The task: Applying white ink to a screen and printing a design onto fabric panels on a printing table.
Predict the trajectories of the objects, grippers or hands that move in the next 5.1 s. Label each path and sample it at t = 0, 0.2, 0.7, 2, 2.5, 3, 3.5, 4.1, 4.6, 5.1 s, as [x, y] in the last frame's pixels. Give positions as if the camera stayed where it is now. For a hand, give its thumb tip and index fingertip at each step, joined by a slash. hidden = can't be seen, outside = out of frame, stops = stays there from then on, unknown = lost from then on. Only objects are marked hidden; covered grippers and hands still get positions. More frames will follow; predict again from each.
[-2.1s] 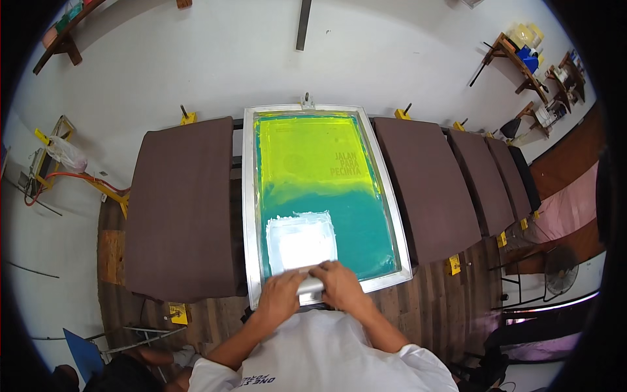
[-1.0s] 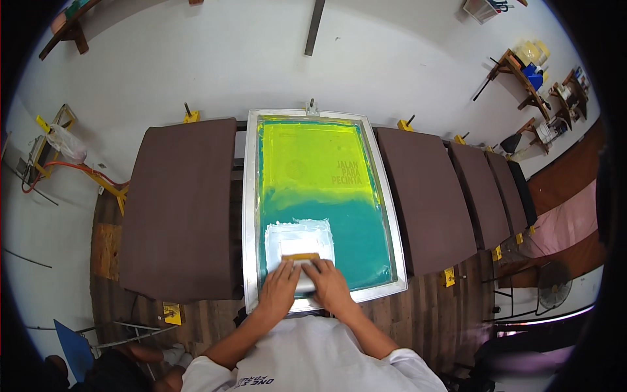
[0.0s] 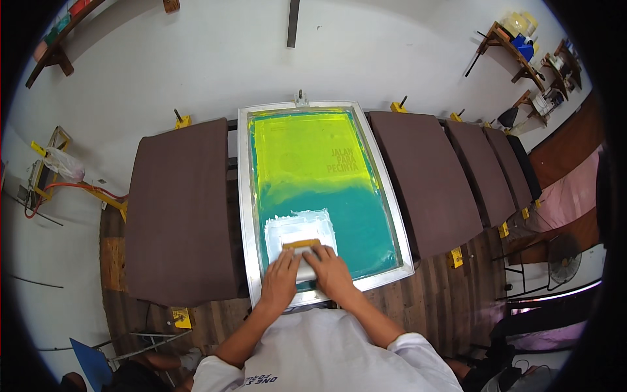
metal-handled squeegee: [304, 260] [309, 285] [301, 242] [305, 232] [313, 287] [308, 272] [293, 239] [304, 285] [311, 283] [316, 280]
left hand: [289, 275]/[298, 254] [292, 296]/[301, 273] [284, 247]/[298, 235] [287, 240]/[297, 230] [295, 290]/[305, 278] [290, 285]/[301, 267] [279, 246]/[293, 231] [289, 302]/[302, 277] [288, 300]/[300, 278] [295, 290]/[306, 276]
right hand: [318, 272]/[305, 255] [322, 291]/[310, 274] [312, 247]/[304, 234] [317, 237]/[308, 227] [328, 290]/[316, 277] [323, 284]/[313, 268] [309, 242]/[301, 232] [317, 292]/[312, 281] [395, 364]/[384, 362] outside

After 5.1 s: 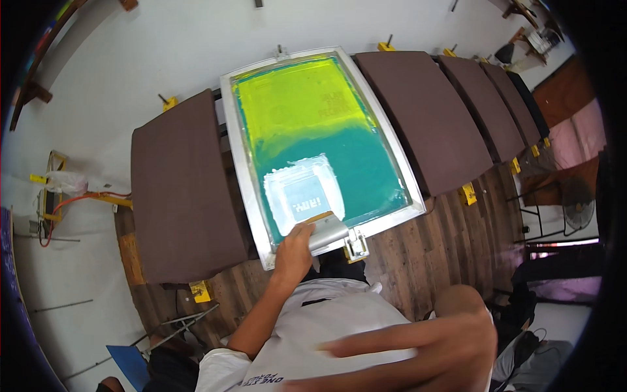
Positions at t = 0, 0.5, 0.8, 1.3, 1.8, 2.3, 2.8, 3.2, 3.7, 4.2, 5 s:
metal-handled squeegee: [322, 230] [315, 234] [316, 235] [313, 219] [304, 225] [311, 223] [307, 212] [304, 216] [304, 229] [308, 181] [302, 202]
left hand: [303, 244]/[312, 226] [296, 248]/[303, 230] [303, 249]/[310, 228] [300, 228]/[311, 209] [288, 246]/[298, 218] [306, 239]/[308, 218] [292, 231]/[302, 206] [287, 234]/[297, 206] [289, 242]/[297, 221] [295, 191]/[306, 176] [288, 211]/[298, 192]
right hand: outside [426, 309]/[420, 314] [333, 244]/[317, 213] [332, 220]/[321, 212] [316, 235]/[306, 220] [331, 242]/[313, 218] [324, 220]/[309, 206] [321, 219]/[306, 208] [320, 229]/[307, 218] [327, 183]/[315, 177] [321, 201]/[307, 194]

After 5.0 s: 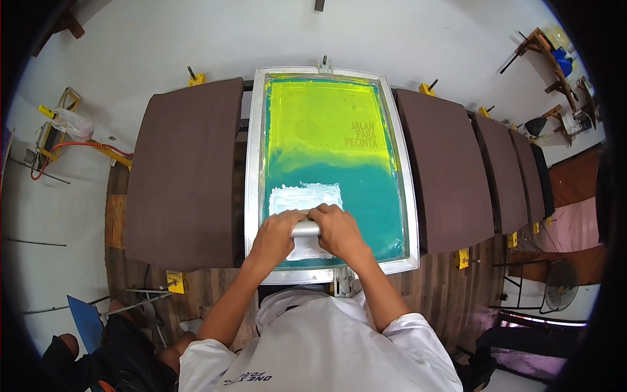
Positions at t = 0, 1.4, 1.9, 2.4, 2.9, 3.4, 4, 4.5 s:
metal-handled squeegee: [306, 226] [324, 219] [309, 241] [308, 262] [311, 260] [315, 223] [314, 218] [315, 266]
left hand: [289, 231]/[304, 216] [306, 221]/[317, 213] [288, 251]/[302, 233] [289, 274]/[305, 253] [293, 271]/[304, 255] [295, 227]/[309, 210] [294, 227]/[306, 206] [294, 273]/[307, 253]
right hand: [324, 230]/[312, 219] [338, 228]/[327, 212] [327, 252]/[313, 231] [327, 272]/[312, 252] [326, 274]/[315, 253] [329, 227]/[318, 212] [328, 225]/[317, 210] [328, 272]/[315, 253]

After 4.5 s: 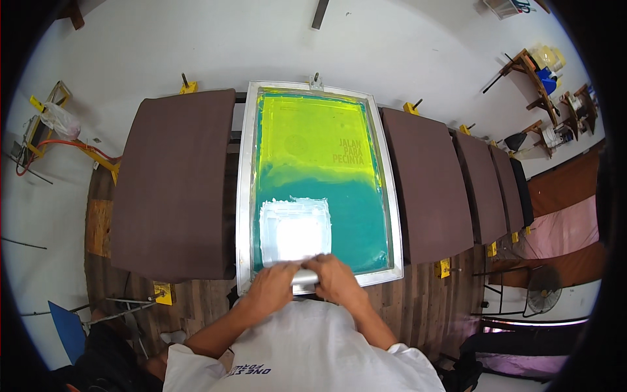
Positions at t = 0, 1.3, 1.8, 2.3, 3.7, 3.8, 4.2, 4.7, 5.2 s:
metal-handled squeegee: [305, 277] [300, 265] [298, 236] [297, 258] [294, 234] [295, 241] [299, 267] [304, 276] [301, 276]
left hand: [285, 285]/[296, 265] [279, 280]/[293, 260] [277, 242]/[291, 223] [278, 266]/[293, 248] [278, 237]/[295, 224] [278, 244]/[294, 231] [281, 273]/[295, 259] [281, 291]/[295, 270] [282, 297]/[295, 271]
right hand: [317, 283]/[305, 265] [314, 279]/[304, 259] [311, 244]/[300, 226] [311, 269]/[302, 248] [309, 239]/[300, 224] [308, 247]/[302, 232] [313, 279]/[305, 257] [313, 300]/[318, 265] [335, 292]/[330, 301]

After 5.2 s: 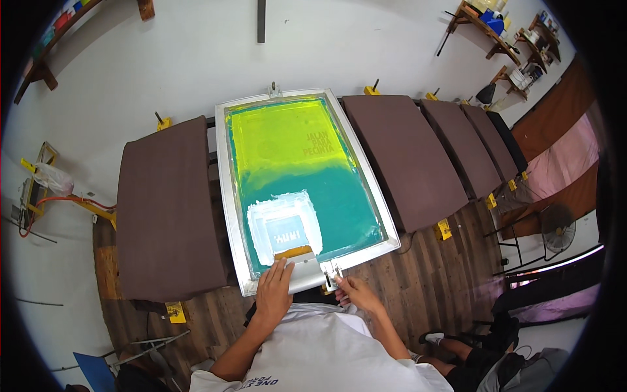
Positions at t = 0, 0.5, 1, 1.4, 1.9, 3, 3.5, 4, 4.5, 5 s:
metal-handled squeegee: [300, 269] [298, 267] [299, 268] [299, 267] [299, 269] [301, 269] [295, 265] [287, 228] [297, 253] [297, 268]
left hand: [287, 294]/[292, 264] [288, 292]/[289, 263] [287, 296]/[289, 265] [287, 296]/[289, 264] [288, 297]/[289, 265] [291, 296]/[291, 264] [285, 274]/[289, 255] [276, 237]/[284, 224] [285, 263]/[291, 244] [285, 277]/[292, 254]
right hand: [337, 277]/[336, 289] [332, 280]/[335, 290] [334, 279]/[338, 289] [334, 279]/[341, 291] [334, 279]/[340, 290] [338, 279]/[345, 291] [307, 275]/[299, 253] [305, 233]/[296, 226] [315, 259]/[300, 244] [314, 272]/[301, 256]

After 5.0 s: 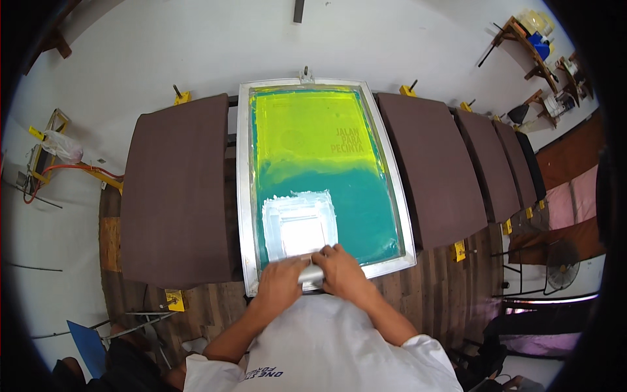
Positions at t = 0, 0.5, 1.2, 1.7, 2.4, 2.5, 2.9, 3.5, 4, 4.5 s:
metal-handled squeegee: [311, 273] [308, 252] [303, 233] [302, 244] [307, 266] [304, 248] [301, 234] [293, 224] [310, 272] [307, 274]
left hand: [296, 281]/[307, 259] [291, 265]/[305, 246] [288, 242]/[297, 226] [288, 252]/[300, 232] [290, 278]/[303, 256] [288, 256]/[300, 238] [286, 247]/[297, 228] [280, 233]/[295, 215] [292, 278]/[306, 261] [287, 289]/[303, 266]
right hand: [327, 279]/[316, 261] [325, 264]/[314, 247] [320, 239]/[310, 222] [318, 247]/[313, 234] [324, 274]/[316, 260] [321, 254]/[313, 239] [316, 244]/[310, 227] [311, 227]/[302, 216] [326, 277]/[314, 260] [324, 285]/[315, 266]

